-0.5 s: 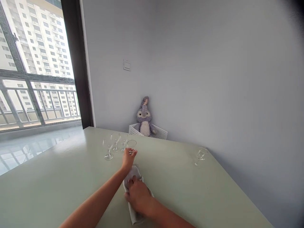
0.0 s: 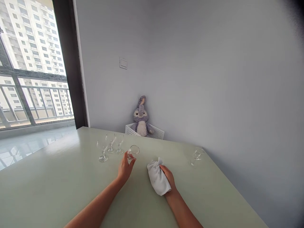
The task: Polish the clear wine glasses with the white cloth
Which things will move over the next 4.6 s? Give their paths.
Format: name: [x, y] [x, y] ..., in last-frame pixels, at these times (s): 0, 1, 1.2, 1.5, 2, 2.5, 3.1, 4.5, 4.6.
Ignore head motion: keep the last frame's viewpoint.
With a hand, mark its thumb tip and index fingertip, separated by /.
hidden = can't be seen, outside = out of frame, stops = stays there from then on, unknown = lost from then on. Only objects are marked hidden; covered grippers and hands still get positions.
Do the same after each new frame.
white cloth: [158, 177] [149, 175] [151, 179] [158, 184] [158, 186] [149, 162] [149, 167] [142, 184] [144, 185]
clear wine glass: [133, 153] [150, 167] [151, 169] [153, 175] [153, 177] [145, 168] [147, 162] [134, 155] [132, 154]
left hand: [134, 158]/[131, 153] [141, 167]/[148, 162] [146, 173]/[148, 167] [152, 179]/[150, 185] [153, 181]/[149, 189] [142, 172]/[141, 175] [143, 170]/[146, 160] [136, 155]/[130, 149] [136, 157]/[129, 150]
right hand: [162, 163]/[160, 169] [154, 166]/[152, 171] [153, 177]/[150, 173] [159, 177]/[157, 181] [161, 181]/[159, 185] [149, 175]/[146, 167] [149, 170]/[144, 168] [151, 170]/[150, 180] [154, 168]/[153, 171]

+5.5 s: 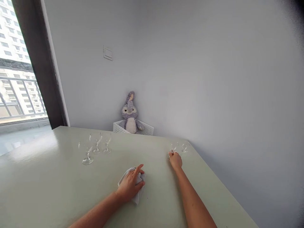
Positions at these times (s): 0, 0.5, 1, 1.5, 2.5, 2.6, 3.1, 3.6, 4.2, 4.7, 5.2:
white cloth: [133, 185] [133, 185] [127, 185] [134, 185] [139, 175] [140, 176] [141, 180] [149, 184] [141, 194] [140, 185] [141, 183]
clear wine glass: [107, 143] [107, 143] [109, 144] [110, 146] [136, 163] [136, 163] [140, 170] [142, 175] [136, 181] [139, 172] [139, 172]
left hand: [141, 182]/[143, 166] [129, 163]/[130, 158] unknown
right hand: [170, 153]/[170, 155] [175, 157]/[176, 156] [125, 186]/[127, 173] [144, 175]/[141, 173] [139, 178]/[139, 162] [141, 178]/[139, 165] [144, 171]/[142, 171] [150, 171]/[146, 173] [143, 190]/[139, 183] [142, 180]/[139, 172] [142, 174]/[140, 172]

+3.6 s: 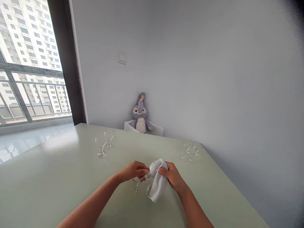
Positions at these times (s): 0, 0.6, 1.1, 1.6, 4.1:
white cloth: [157, 180] [150, 188] [149, 181] [149, 178] [149, 167]
clear wine glass: [152, 170] [146, 175] [148, 168] [148, 168] [143, 159]
left hand: [148, 171]/[149, 176] [146, 182]/[139, 185] [146, 172]/[142, 171] [143, 168]/[146, 165] [146, 160]/[144, 155]
right hand: [159, 168]/[155, 170] [151, 185]/[147, 179] [151, 176]/[148, 169] [151, 170]/[149, 168] [150, 167]/[148, 167]

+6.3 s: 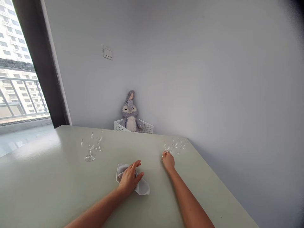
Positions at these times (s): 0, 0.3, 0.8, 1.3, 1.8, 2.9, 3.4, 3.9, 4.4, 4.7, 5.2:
white cloth: [135, 181] [135, 181] [128, 180] [131, 190] [136, 169] [133, 179] [134, 182] [137, 181] [147, 163] [132, 163] [148, 167]
clear wine glass: [89, 149] [89, 149] [89, 149] [89, 147] [119, 149] [135, 158] [139, 163] [141, 165] [140, 160] [136, 164] [145, 165]
left hand: [141, 173]/[141, 163] [140, 172]/[141, 163] [92, 148]/[81, 148] [97, 147]/[87, 145] [125, 153]/[120, 148] [132, 164]/[131, 155] [137, 170]/[134, 163] [139, 171]/[138, 164] [136, 163]/[139, 166] [134, 170]/[134, 169] [139, 172]/[141, 159]
right hand: [164, 153]/[163, 153] [166, 151]/[166, 150] [137, 162]/[136, 166] [130, 173]/[131, 173] [147, 163]/[146, 158] [142, 163]/[137, 159] [141, 165]/[138, 166] [141, 166]/[140, 166] [154, 156]/[152, 161] [136, 172]/[133, 165] [153, 155]/[150, 159]

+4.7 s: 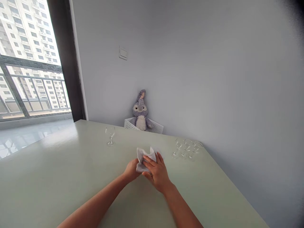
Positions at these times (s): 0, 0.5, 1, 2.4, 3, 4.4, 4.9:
white cloth: [145, 160] [159, 166] [147, 171] [143, 183] [143, 183] [143, 183] [132, 180]
clear wine glass: [146, 161] [155, 164] [151, 155] [132, 147] [176, 154] [191, 156] [191, 156]
left hand: [144, 167]/[144, 166] [148, 169]/[151, 157] [145, 165]/[147, 151] [138, 151]/[130, 140] [146, 164]/[144, 150] unknown
right hand: [147, 169]/[144, 162] [164, 154]/[161, 159] [150, 162]/[148, 162] [144, 176]/[143, 169] [171, 157]/[170, 158] [196, 162]/[198, 158] [134, 178]/[132, 171]

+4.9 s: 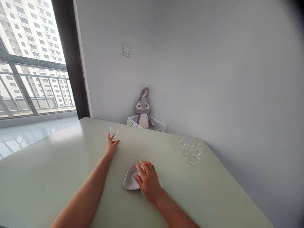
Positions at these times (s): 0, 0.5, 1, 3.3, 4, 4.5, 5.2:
white cloth: [135, 177] [141, 171] [166, 162] hidden [162, 167] [155, 164] [160, 163]
clear wine glass: [114, 133] [116, 131] [150, 148] [164, 202] [162, 179] [160, 151] [137, 149]
left hand: [119, 140]/[109, 133] [121, 135]/[116, 133] [142, 151]/[145, 149] [147, 198]/[151, 202] [146, 180]/[150, 177] [149, 160]/[153, 155] [145, 151]/[139, 145]
right hand: [137, 175]/[135, 168] [142, 170]/[142, 175] [172, 152]/[166, 153] unknown

